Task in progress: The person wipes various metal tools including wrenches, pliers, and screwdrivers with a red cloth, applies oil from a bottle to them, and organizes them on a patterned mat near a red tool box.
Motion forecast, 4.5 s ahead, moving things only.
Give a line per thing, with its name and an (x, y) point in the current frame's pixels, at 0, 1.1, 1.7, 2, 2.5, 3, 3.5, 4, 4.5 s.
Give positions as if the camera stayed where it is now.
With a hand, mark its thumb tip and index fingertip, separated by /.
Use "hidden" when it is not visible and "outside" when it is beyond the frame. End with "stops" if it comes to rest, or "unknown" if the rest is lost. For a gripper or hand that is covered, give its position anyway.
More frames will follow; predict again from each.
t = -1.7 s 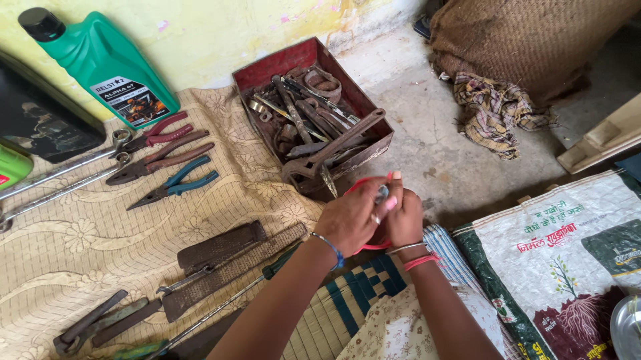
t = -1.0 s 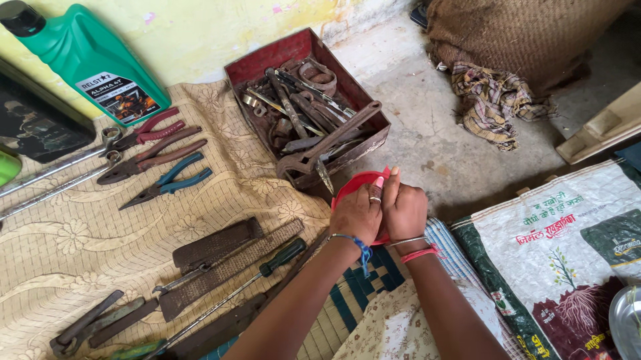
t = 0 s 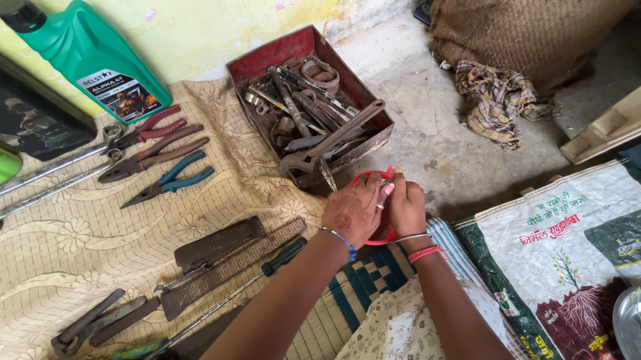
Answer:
small grey patterned rag: hidden (373, 190) (351, 214) (334, 251) (274, 305) (232, 313) (214, 338) (184, 347) (185, 340)
left hand: (384, 197)/(376, 180) (375, 184)/(378, 203) (352, 220)/(350, 203) (324, 257)/(322, 245) (252, 309)/(252, 302) (200, 332)/(198, 329) (168, 354)/(162, 343) (184, 350)/(188, 347) (167, 339)/(153, 333)
right hand: (398, 171)/(391, 189) (375, 176)/(378, 182) (361, 224)/(356, 209) (350, 253)/(343, 244) (287, 302)/(284, 308) (245, 296)/(245, 298) (228, 313)/(224, 290) (178, 340)/(177, 321) (183, 348)/(197, 325)

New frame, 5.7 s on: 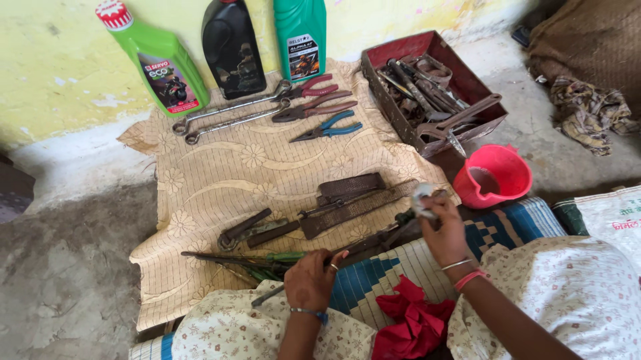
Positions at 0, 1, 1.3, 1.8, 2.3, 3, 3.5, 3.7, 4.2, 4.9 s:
small grey patterned rag: (424, 200) (391, 219) (384, 221) (386, 219) (394, 208) (383, 213) (372, 229) (388, 201) (392, 206) (393, 200)
long screwdriver with dark green handle: (335, 258) (327, 269) (325, 269) (326, 272) (327, 271) (327, 273) (328, 271) (331, 273) (328, 272) (327, 268)
left hand: (342, 255)/(332, 257) (331, 270)/(319, 279) (327, 279)/(314, 267) (326, 281)/(313, 269) (329, 275)/(318, 279) (331, 274)/(317, 281) (335, 275)/(319, 289) (333, 274)/(319, 281) (331, 272)/(318, 278) (334, 265)/(320, 278)
right hand: (420, 216)/(425, 199) (397, 224)/(392, 212) (388, 230)/(386, 220) (393, 230)/(385, 218) (400, 224)/(392, 209) (388, 239)/(380, 221) (379, 245)/(368, 233) (390, 214)/(392, 219) (402, 221)/(396, 215) (396, 218)/(394, 206)

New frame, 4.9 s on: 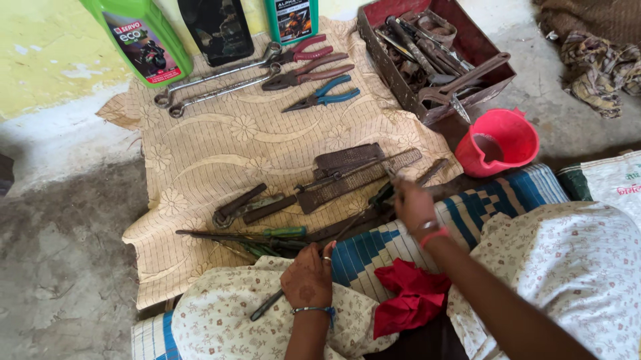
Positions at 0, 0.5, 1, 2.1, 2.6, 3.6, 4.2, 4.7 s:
small grey patterned rag: (392, 177) (385, 179) (380, 187) (371, 204) (373, 194) (414, 174) (398, 177) (388, 184)
left hand: (331, 246)/(318, 259) (326, 255)/(315, 256) (326, 259)/(311, 246) (329, 250)/(316, 255) (329, 252)/(315, 235) (331, 243)/(325, 272) (338, 255)/(324, 260) (343, 257)/(327, 266)
right hand: (395, 196)/(393, 183) (388, 199)/(386, 186) (394, 202)/(377, 184) (382, 211)/(377, 196) (390, 207)/(384, 190) (424, 186)/(423, 175) (405, 181)/(403, 172) (402, 187)/(397, 179)

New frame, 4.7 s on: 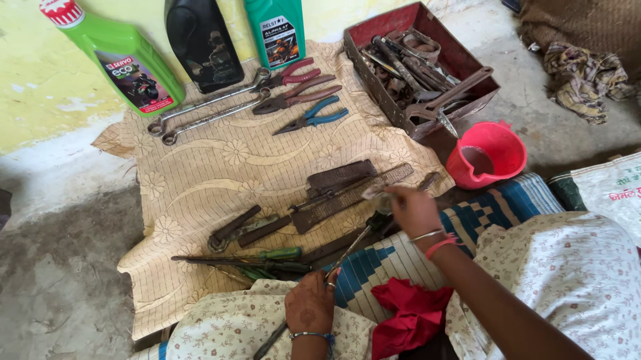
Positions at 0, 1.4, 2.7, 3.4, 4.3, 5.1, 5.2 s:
small grey patterned rag: (379, 197) (364, 211) (394, 209) (439, 120) hidden (444, 147) (448, 149)
long screwdriver with dark green handle: (327, 275) (302, 258) (323, 246) (348, 222) hidden (432, 186) (437, 189)
left hand: (337, 274)/(322, 284) (305, 257)/(295, 256) (342, 244)/(324, 243) (341, 233)/(328, 229) (357, 110)/(346, 68) (434, 48)/(441, 40) (441, 55)/(446, 48)
right hand: (393, 200)/(387, 192) (374, 217)/(362, 193) (398, 188)/(409, 197) (469, 92)/(433, 106) (333, 123)/(313, 128) (459, 139)/(450, 129) (433, 157)/(437, 131)

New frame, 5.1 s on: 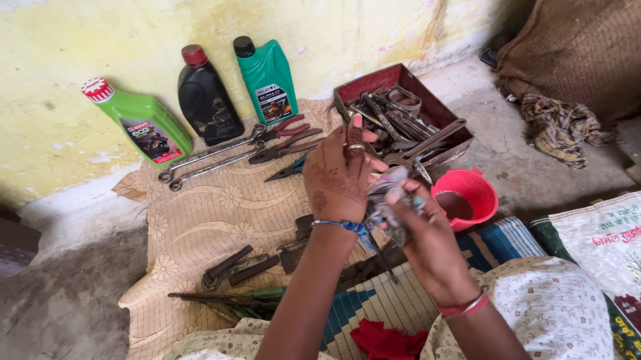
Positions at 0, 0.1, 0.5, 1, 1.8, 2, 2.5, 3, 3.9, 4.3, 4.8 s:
small grey patterned rag: (388, 203) (390, 205) (402, 211) (400, 204) hidden hidden hidden (411, 185) (434, 195) (492, 145) (473, 158)
long screwdriver with dark green handle: (373, 238) (378, 241) (387, 237) (388, 244) (393, 242) (394, 242) (397, 241) (400, 238) (416, 238) (443, 212) (473, 183)
left hand: (358, 132)/(368, 124) (368, 135)/(375, 128) (417, 156)/(420, 152) (392, 122)/(399, 128) (386, 136)/(389, 109) (389, 140)/(393, 115) (403, 117)/(395, 97) (403, 115)/(412, 122) (438, 142)/(460, 133) (477, 127)/(469, 97) (433, 173)/(461, 187)
right hand: (398, 196)/(393, 187) (378, 212)/(381, 189) (386, 209)/(384, 196) (386, 212)/(389, 182) (372, 229)/(393, 181) (370, 227)/(385, 190) (387, 187)/(373, 176) (400, 207)/(391, 191) (429, 199)/(418, 200) (469, 190)/(465, 170) (453, 132)/(456, 159)

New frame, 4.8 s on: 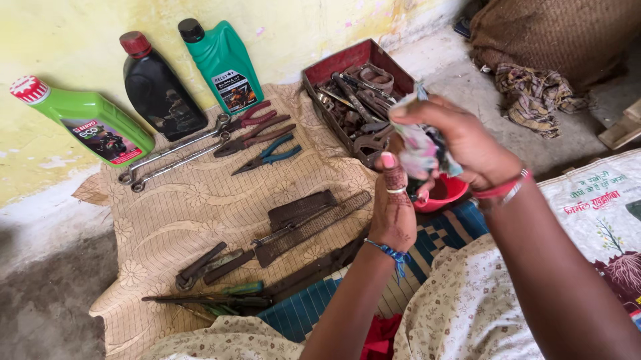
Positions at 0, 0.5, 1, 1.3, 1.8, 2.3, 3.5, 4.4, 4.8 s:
small grey patterned rag: (421, 140) (394, 158) (407, 140) (396, 155) (413, 126) (405, 130) hidden hidden (372, 213)
long screwdriver with dark green handle: (425, 165) (417, 171) (410, 176) (412, 173) (414, 168) (404, 182) (369, 234) stops
left hand: (384, 158)/(419, 169) (410, 166)/(393, 146) (394, 168)/(399, 171) (401, 166)/(390, 152) (397, 151)/(419, 163) (393, 161)/(419, 169) (423, 126)/(409, 82) (422, 128)/(413, 67) (389, 123)/(423, 122)
right hand: (399, 113)/(404, 141) (390, 158)/(402, 142) (398, 116)/(388, 141) (403, 146)/(414, 136) (410, 91)/(410, 123) (389, 114)/(397, 123) (424, 130)/(396, 110) (399, 131)/(380, 118) (379, 163)/(361, 160)

